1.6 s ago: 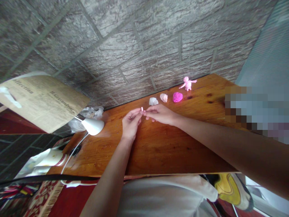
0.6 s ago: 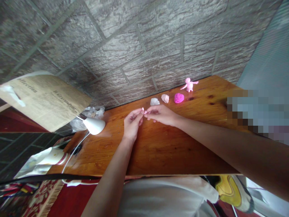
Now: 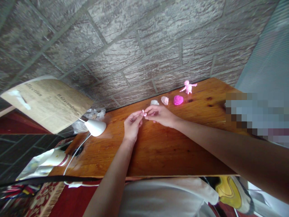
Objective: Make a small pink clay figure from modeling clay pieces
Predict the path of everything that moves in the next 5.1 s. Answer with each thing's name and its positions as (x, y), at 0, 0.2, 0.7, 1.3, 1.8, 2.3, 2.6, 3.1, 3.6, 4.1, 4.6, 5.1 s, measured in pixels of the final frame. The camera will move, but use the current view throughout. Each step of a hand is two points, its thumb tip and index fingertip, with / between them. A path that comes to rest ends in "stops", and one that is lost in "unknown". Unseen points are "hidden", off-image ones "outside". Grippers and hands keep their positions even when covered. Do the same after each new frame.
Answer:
left hand: (145, 113)/(143, 112) (145, 114)/(143, 112) (145, 114)/(144, 112) (146, 114)/(143, 112) (146, 114)/(144, 112) (146, 114)/(144, 112) (146, 115)/(145, 112) (147, 115)/(145, 112) (147, 117)/(148, 115) (146, 115)/(147, 115) (147, 115)/(147, 117) (144, 114)/(145, 114)
right hand: (145, 118)/(144, 114) (145, 118)/(144, 116) (145, 119)/(145, 114) (144, 118)/(145, 116) (144, 118)/(146, 116) (145, 118)/(146, 116) (145, 118)/(145, 115) (148, 111)/(146, 110) (144, 110)/(146, 116) (145, 111)/(145, 114) (145, 111)/(146, 115) (147, 105)/(147, 107)

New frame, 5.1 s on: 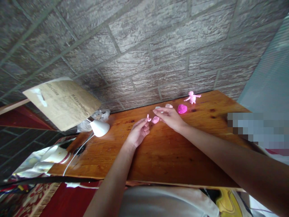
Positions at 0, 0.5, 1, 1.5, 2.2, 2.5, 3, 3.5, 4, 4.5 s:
small bent pink clay piece: (149, 118) (152, 120) (152, 121) (153, 122) (146, 123) (145, 125) (146, 125) (147, 126) stops
pink clay lump: (155, 120) (155, 120) hidden hidden (156, 120) (156, 121) (150, 120) (149, 120) (149, 119) (144, 118)
left hand: (149, 120)/(149, 120) (153, 122)/(153, 123) (152, 122)/(153, 123) (153, 122)/(153, 124) (148, 122)/(147, 121) (144, 124)/(145, 125) (150, 121)/(148, 117) (153, 125)/(149, 117) (149, 120)/(146, 115) (145, 117)/(141, 115)
right hand: (153, 112)/(152, 113) (151, 118)/(150, 115) (151, 118)/(149, 116) (151, 120)/(150, 117) (155, 122)/(152, 119) (154, 123)/(152, 121) (150, 121)/(148, 118) (148, 120)/(148, 120) (150, 117)/(148, 119) (149, 120)/(147, 121)

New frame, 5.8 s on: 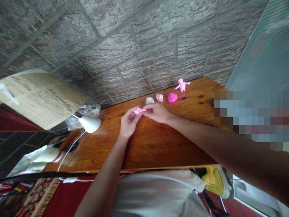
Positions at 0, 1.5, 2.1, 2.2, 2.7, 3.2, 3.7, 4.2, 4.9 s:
pink clay lump: (138, 111) (149, 119) (149, 118) (150, 118) (148, 114) hidden hidden hidden hidden
flattened pink clay piece: hidden (141, 100) (143, 102) (144, 102) (144, 103) (140, 106) stops
left hand: (143, 114)/(140, 107) (149, 118)/(149, 114) (151, 120)/(150, 116) (153, 121)/(151, 119) (148, 117)/(148, 115) (145, 115)/(142, 105) (144, 114)/(142, 108) (143, 112)/(142, 107) (141, 111)/(140, 108)
right hand: (143, 112)/(141, 113) (140, 102)/(139, 104) (140, 101)/(142, 105) (141, 101)/(143, 104) (140, 102)/(142, 103) (139, 107)/(139, 107) (140, 109)/(137, 107) stops

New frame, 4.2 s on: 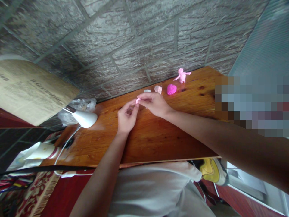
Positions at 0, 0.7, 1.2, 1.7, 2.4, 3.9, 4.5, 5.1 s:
flattened pink clay piece: (138, 101) (137, 101) (136, 102) (133, 103) (135, 103) (137, 105) (135, 104) (133, 105)
left hand: (140, 105)/(139, 100) (138, 104)/(137, 100) (139, 104)/(137, 101) (135, 103)/(135, 102) (137, 105)/(133, 100) (138, 107)/(136, 103) (137, 104)/(139, 105) (136, 104)/(138, 102)
right hand: (137, 101)/(135, 99) (137, 101)/(135, 99) (137, 102)/(133, 100) (136, 102)/(132, 104) (134, 103)/(132, 103) (131, 109)/(129, 109) (132, 102)/(129, 104) (129, 104)/(130, 113)

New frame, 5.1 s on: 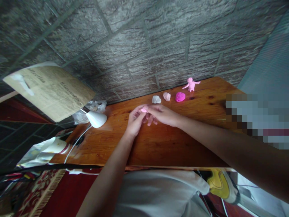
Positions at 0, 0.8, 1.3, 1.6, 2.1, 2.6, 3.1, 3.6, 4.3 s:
right hand: (141, 109)/(141, 117) (142, 111)/(142, 111) (146, 103)/(143, 104) (146, 104)/(141, 104) (147, 103)/(146, 106) (145, 111)/(145, 108) (148, 109)/(146, 110) (148, 110)/(146, 111) (150, 108)/(147, 109)

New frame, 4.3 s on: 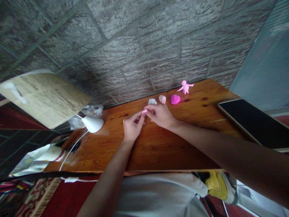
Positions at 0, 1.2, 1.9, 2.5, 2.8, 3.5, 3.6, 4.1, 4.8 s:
left hand: (145, 115)/(146, 111) (139, 111)/(140, 109) (142, 113)/(141, 111) (142, 113)/(142, 109) (142, 113)/(143, 110) stops
right hand: (146, 112)/(143, 113) (144, 110)/(141, 111) (143, 112)/(142, 115) (143, 111)/(140, 110) (144, 111)/(142, 112) (211, 109)/(222, 96) (185, 110)/(190, 98) (144, 115)/(140, 110) (144, 109)/(141, 109)

